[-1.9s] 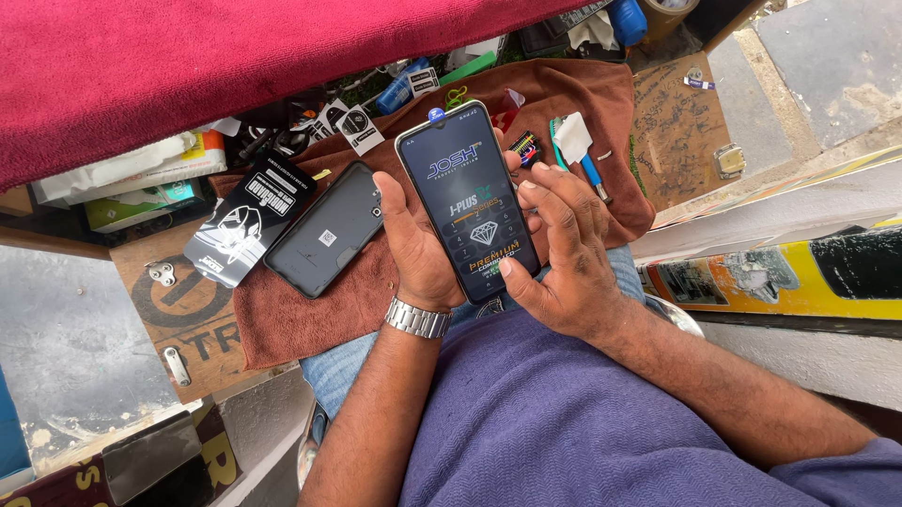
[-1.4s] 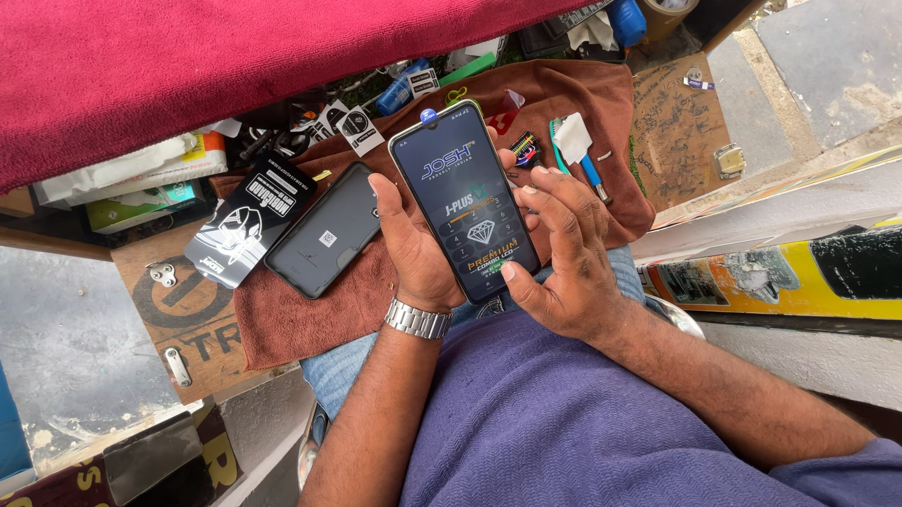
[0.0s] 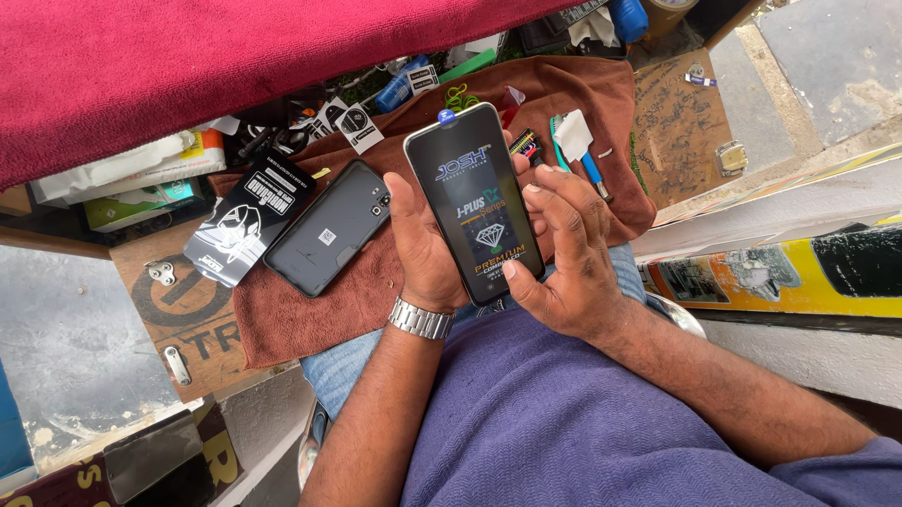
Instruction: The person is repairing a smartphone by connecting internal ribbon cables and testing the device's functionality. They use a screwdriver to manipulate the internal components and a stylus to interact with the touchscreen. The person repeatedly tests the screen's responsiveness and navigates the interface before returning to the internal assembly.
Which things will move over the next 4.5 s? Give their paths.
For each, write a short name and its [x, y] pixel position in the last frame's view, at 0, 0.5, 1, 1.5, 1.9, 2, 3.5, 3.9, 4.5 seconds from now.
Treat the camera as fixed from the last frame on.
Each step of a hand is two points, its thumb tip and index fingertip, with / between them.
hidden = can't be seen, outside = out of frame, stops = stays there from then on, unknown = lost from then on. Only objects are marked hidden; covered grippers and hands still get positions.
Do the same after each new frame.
smartphone with white frame and exposed back: [474, 204] [464, 200] [475, 204] [474, 206] [510, 225] [516, 229] [505, 225] [518, 236] [492, 218]
left hand: [376, 180]/[493, 141] [365, 180]/[475, 135] [377, 177]/[497, 140] [381, 179]/[497, 143] [436, 185]/[530, 169] [445, 186]/[535, 175] [432, 179]/[532, 175] [468, 191]/[548, 193] [408, 177]/[521, 163]
right hand: [507, 263]/[530, 192] [507, 270]/[522, 195] [509, 261]/[529, 193] [499, 284]/[502, 238] [511, 268]/[554, 179] [512, 268]/[557, 180] [510, 266]/[538, 212] [509, 268]/[538, 209] [514, 267]/[540, 226]

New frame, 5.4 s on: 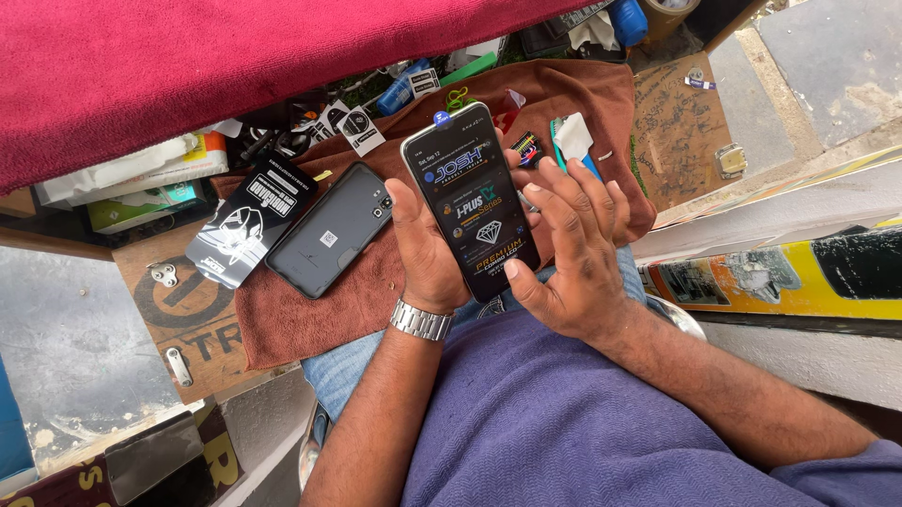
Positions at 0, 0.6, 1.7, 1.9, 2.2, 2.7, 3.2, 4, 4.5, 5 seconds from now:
smartphone with white frame and exposed back: [469, 201] [478, 208] [474, 204] [470, 203] [476, 205] [469, 205] [478, 208] [469, 204] [467, 204] [480, 220]
left hand: [380, 187]/[488, 139] [397, 185]/[497, 153] [395, 191]/[492, 148] [388, 192]/[488, 143] [396, 190]/[491, 149] [388, 192]/[490, 146] [399, 192]/[494, 152] [381, 191]/[481, 143] [373, 189]/[477, 143] [368, 181]/[517, 157]
right hand: [507, 266]/[530, 189] [481, 293]/[490, 206] [494, 271]/[524, 179] [500, 262]/[540, 170] [488, 277]/[514, 186] [509, 254]/[543, 169] [476, 306]/[480, 222] [499, 278]/[519, 198] [497, 308]/[501, 278] [548, 257]/[552, 196]

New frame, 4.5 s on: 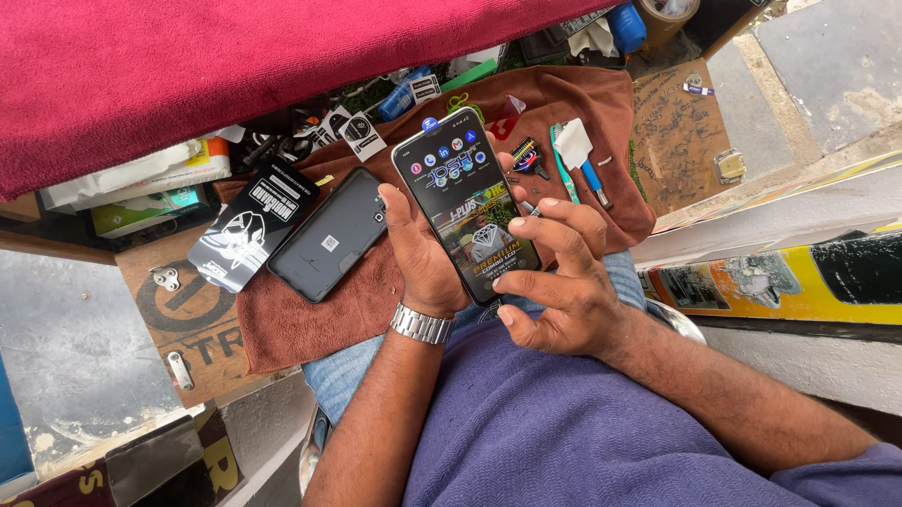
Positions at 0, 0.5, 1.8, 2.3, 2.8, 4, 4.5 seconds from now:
smartphone with white frame and exposed back: [467, 206] [480, 222] [482, 225] [481, 229] [507, 239] [537, 267] [551, 249]
left hand: [372, 191]/[476, 145] [368, 183]/[516, 159] [371, 184]/[515, 158] [389, 174]/[527, 168] [415, 198]/[547, 203] [484, 245]/[568, 223] [537, 234]/[548, 193]
right hand: [497, 310]/[501, 280] [548, 258]/[551, 198] [560, 274]/[544, 224] [566, 276]/[539, 232] [578, 242]/[581, 202] [584, 230]/[578, 198] [588, 231]/[589, 197]

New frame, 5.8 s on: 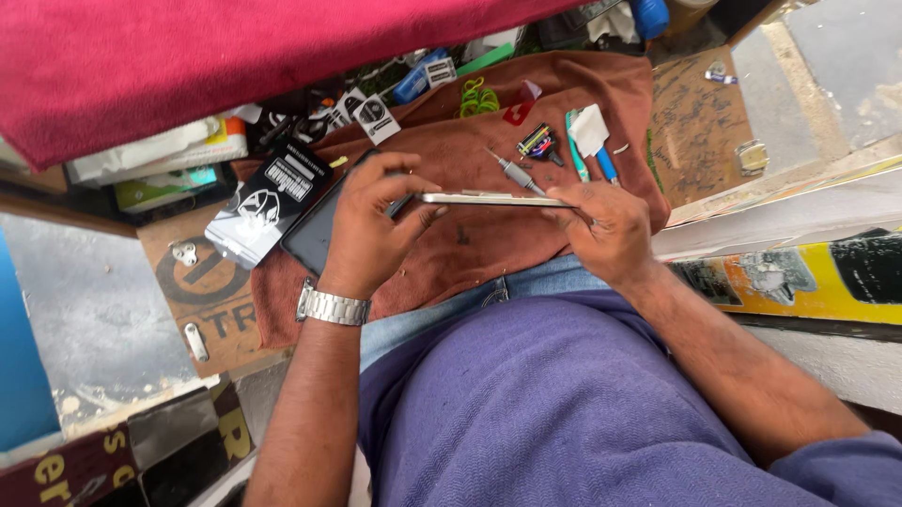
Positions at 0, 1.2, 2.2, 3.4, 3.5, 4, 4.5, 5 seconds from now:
smartphone with white frame and exposed back: [496, 200] [471, 219] [461, 221] stops
crumpled multicolored glue tube: [538, 142] [551, 124] [519, 242] [475, 244] [477, 243] [483, 243] [502, 245] [552, 178]
silver precision screwdriver: [517, 173] [517, 173] [517, 173] [545, 130] stops
left hand: [434, 212]/[430, 195] [417, 278]/[414, 233] [503, 265]/[496, 252] [451, 242]/[454, 266] [453, 242]/[456, 266] [461, 247]/[462, 253] [466, 244]/[459, 254] [403, 219]/[422, 229]
right hand: [551, 210]/[553, 194] [558, 155]/[539, 110] [518, 242]/[509, 243] [516, 184]/[516, 176] [520, 178]/[522, 174] [546, 189]/[539, 186] [529, 231]/[501, 220] [573, 178]/[559, 158]

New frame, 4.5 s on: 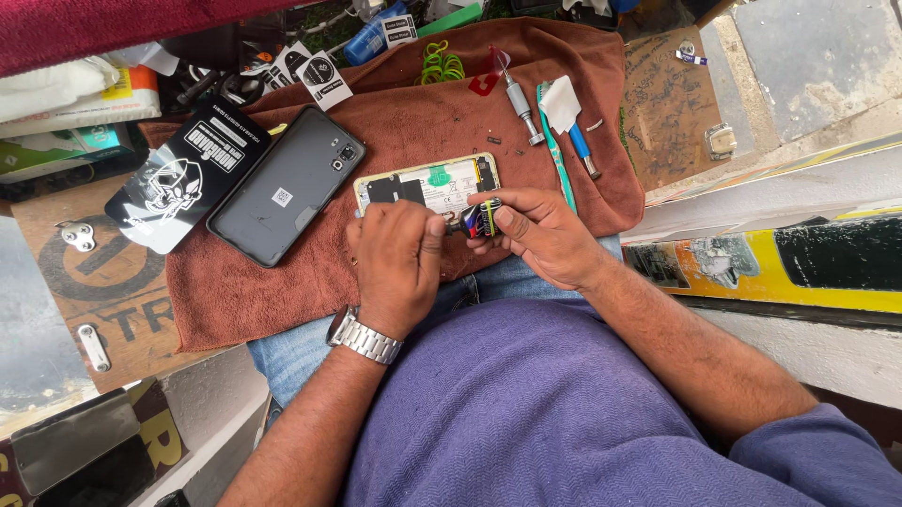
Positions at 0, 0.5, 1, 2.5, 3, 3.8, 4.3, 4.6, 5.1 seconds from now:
crumpled multicolored glue tube: [481, 218] [531, 152] [532, 149] [505, 146] [504, 149] [510, 169] [510, 184] [508, 191] [523, 184]
left hand: [439, 217]/[430, 229] [369, 187]/[388, 200] [397, 195]/[391, 214] [437, 220]/[418, 219] [433, 216]/[413, 218] [432, 211]/[413, 218] [429, 208]/[410, 218] [427, 208]/[409, 218] [405, 195]/[387, 199]
right hand: [504, 206]/[474, 195] [550, 154]/[534, 132] [554, 146]/[525, 137] [513, 141]/[489, 141] [515, 147]/[494, 144] [519, 167]/[502, 160] [516, 183]/[499, 177] [516, 190]/[497, 186] [542, 179]/[516, 172]

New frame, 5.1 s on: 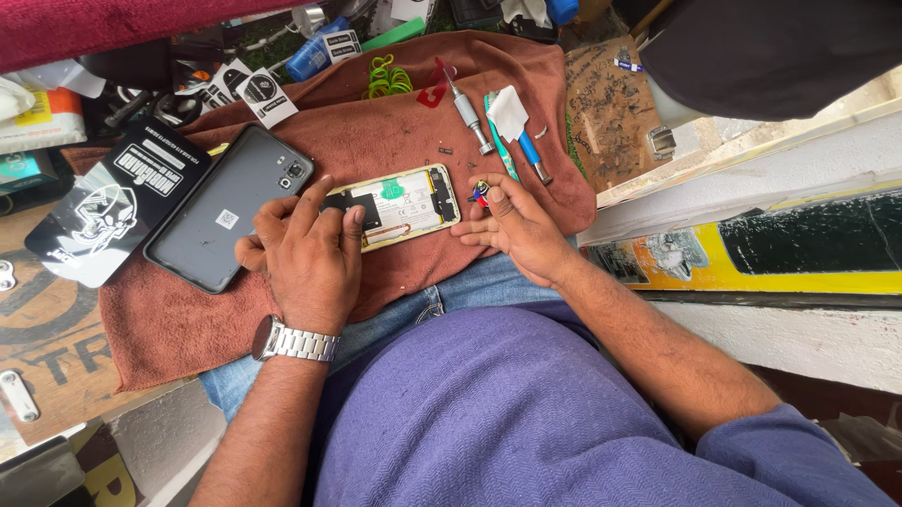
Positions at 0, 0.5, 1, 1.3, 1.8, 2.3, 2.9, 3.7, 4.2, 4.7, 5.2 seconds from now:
smartphone with white frame and exposed back: [386, 208] [383, 212] [382, 210] [382, 210] [384, 212] [386, 213] [388, 214] [386, 213] [378, 196] [366, 179] [374, 179]
crumpled multicolored glue tube: [481, 193] [434, 130] [419, 124] [416, 125] [422, 132] [424, 156] [433, 186] [435, 219] [429, 135] [437, 155] [435, 162]
left hand: [362, 212]/[344, 217] [378, 222]/[356, 248] [395, 232]/[380, 230] [393, 231]/[380, 230] [392, 230]/[380, 230] [392, 229]/[380, 229] [392, 229]/[381, 226] [391, 231]/[380, 230] [374, 222]/[376, 229] [394, 235]/[381, 244] [395, 232]/[384, 237]
right hand: [497, 188]/[473, 182] [451, 128]/[426, 121] [430, 115]/[406, 116] [423, 121]/[402, 120] [427, 131]/[411, 123] [430, 156]/[414, 151] [436, 187]/[420, 181] [447, 211]/[425, 209] [441, 131]/[419, 122] [449, 142]/[421, 148] [442, 160]/[422, 155]

